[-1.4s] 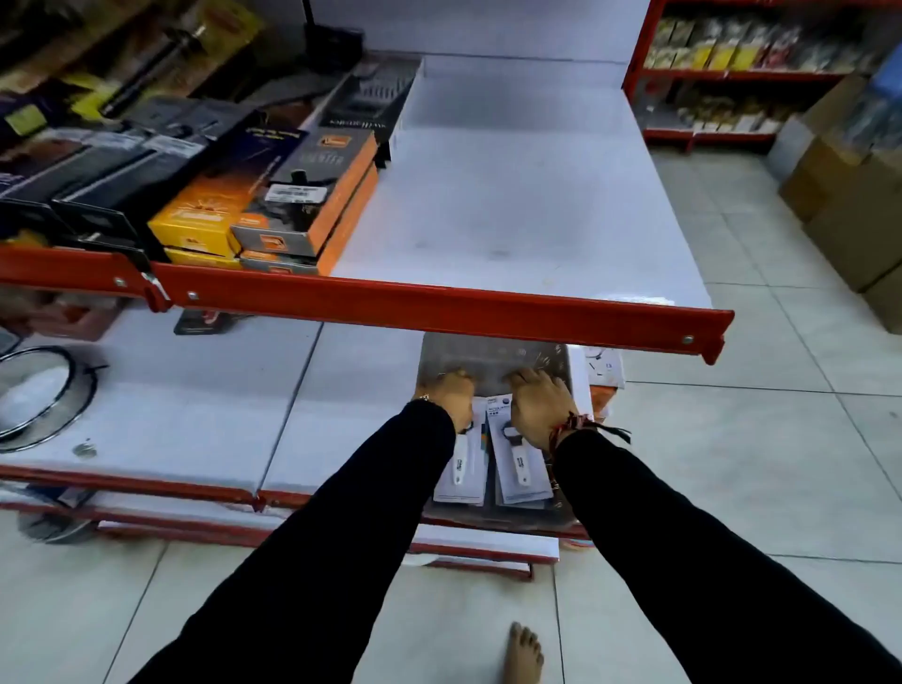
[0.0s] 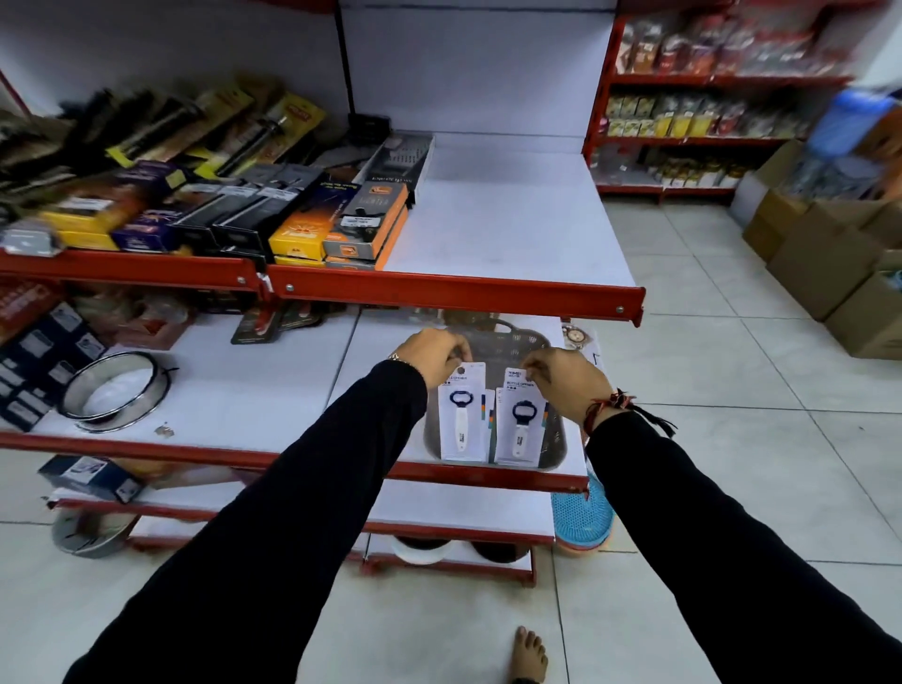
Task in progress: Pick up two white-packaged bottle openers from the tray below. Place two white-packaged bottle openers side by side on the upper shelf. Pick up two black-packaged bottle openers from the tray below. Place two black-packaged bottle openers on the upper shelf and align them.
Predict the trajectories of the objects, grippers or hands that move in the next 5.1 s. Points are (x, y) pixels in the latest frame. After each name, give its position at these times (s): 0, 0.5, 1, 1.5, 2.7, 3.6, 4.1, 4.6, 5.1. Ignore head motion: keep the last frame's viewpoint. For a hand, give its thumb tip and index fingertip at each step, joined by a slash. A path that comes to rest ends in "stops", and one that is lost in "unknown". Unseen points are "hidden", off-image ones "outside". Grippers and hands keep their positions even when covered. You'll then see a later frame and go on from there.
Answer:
white-handled bottle opener pack: (462, 415) (450, 326) (434, 198) (440, 249) stops
white-handled bottle opener pack: (520, 422) (530, 322) (507, 207) (499, 258) stops
black-handled bottle opener pack: hidden (471, 425) (471, 425) (471, 425) (471, 425) (474, 431) (470, 416) (470, 400) (523, 275)
black-handled bottle opener pack: hidden (514, 427) (514, 427) (514, 427) (514, 427) (514, 431) (517, 418) (535, 401) (603, 273)
left hand: (453, 358)/(463, 360) (437, 241)/(452, 242) (424, 110)/(443, 118) (434, 192)/(444, 206) (480, 343)/(466, 355) (471, 410)/(476, 391) (462, 373)/(466, 372) (455, 347)/(470, 344) (509, 176)/(531, 176)
right hand: (537, 366)/(525, 369) (551, 236)/(532, 237) (525, 125)/(503, 133) (502, 204)/(488, 214) (529, 348)/(525, 351) (514, 403)/(513, 386) (524, 372)/(517, 373) (558, 344)/(537, 343) (653, 175)/(620, 174)

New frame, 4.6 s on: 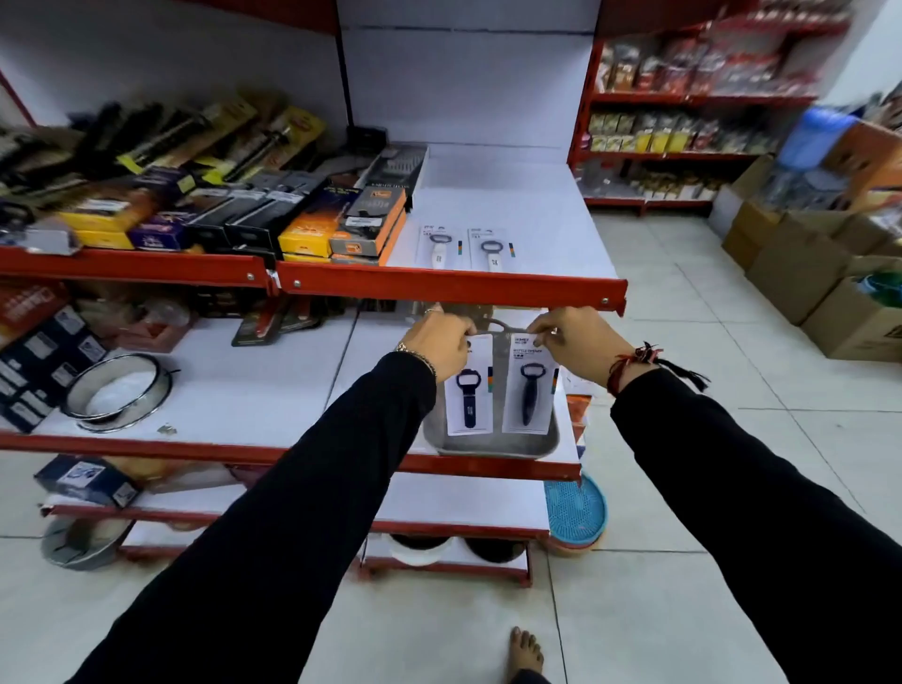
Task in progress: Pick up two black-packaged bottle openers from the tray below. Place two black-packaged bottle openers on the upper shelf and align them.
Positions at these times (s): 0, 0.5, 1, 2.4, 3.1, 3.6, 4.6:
black-handled bottle opener pack: (469, 385) (517, 263) (552, 208) (540, 254) (540, 254) (540, 254) (532, 252)
black-handled bottle opener pack: (530, 385) (589, 261) (607, 207) (583, 259) stops
left hand: (454, 337)/(468, 335) (503, 176)/(522, 176) (541, 151)/(551, 150) (460, 231)/(464, 220) (439, 270)/(447, 237) (508, 241)/(505, 219) (546, 271)/(534, 247)
right hand: (550, 331)/(530, 332) (630, 174)/(602, 174) (627, 143)/(609, 143) (513, 238)/(505, 222) (488, 263)/(479, 241) (555, 233)/(543, 220) (577, 266)/(571, 241)

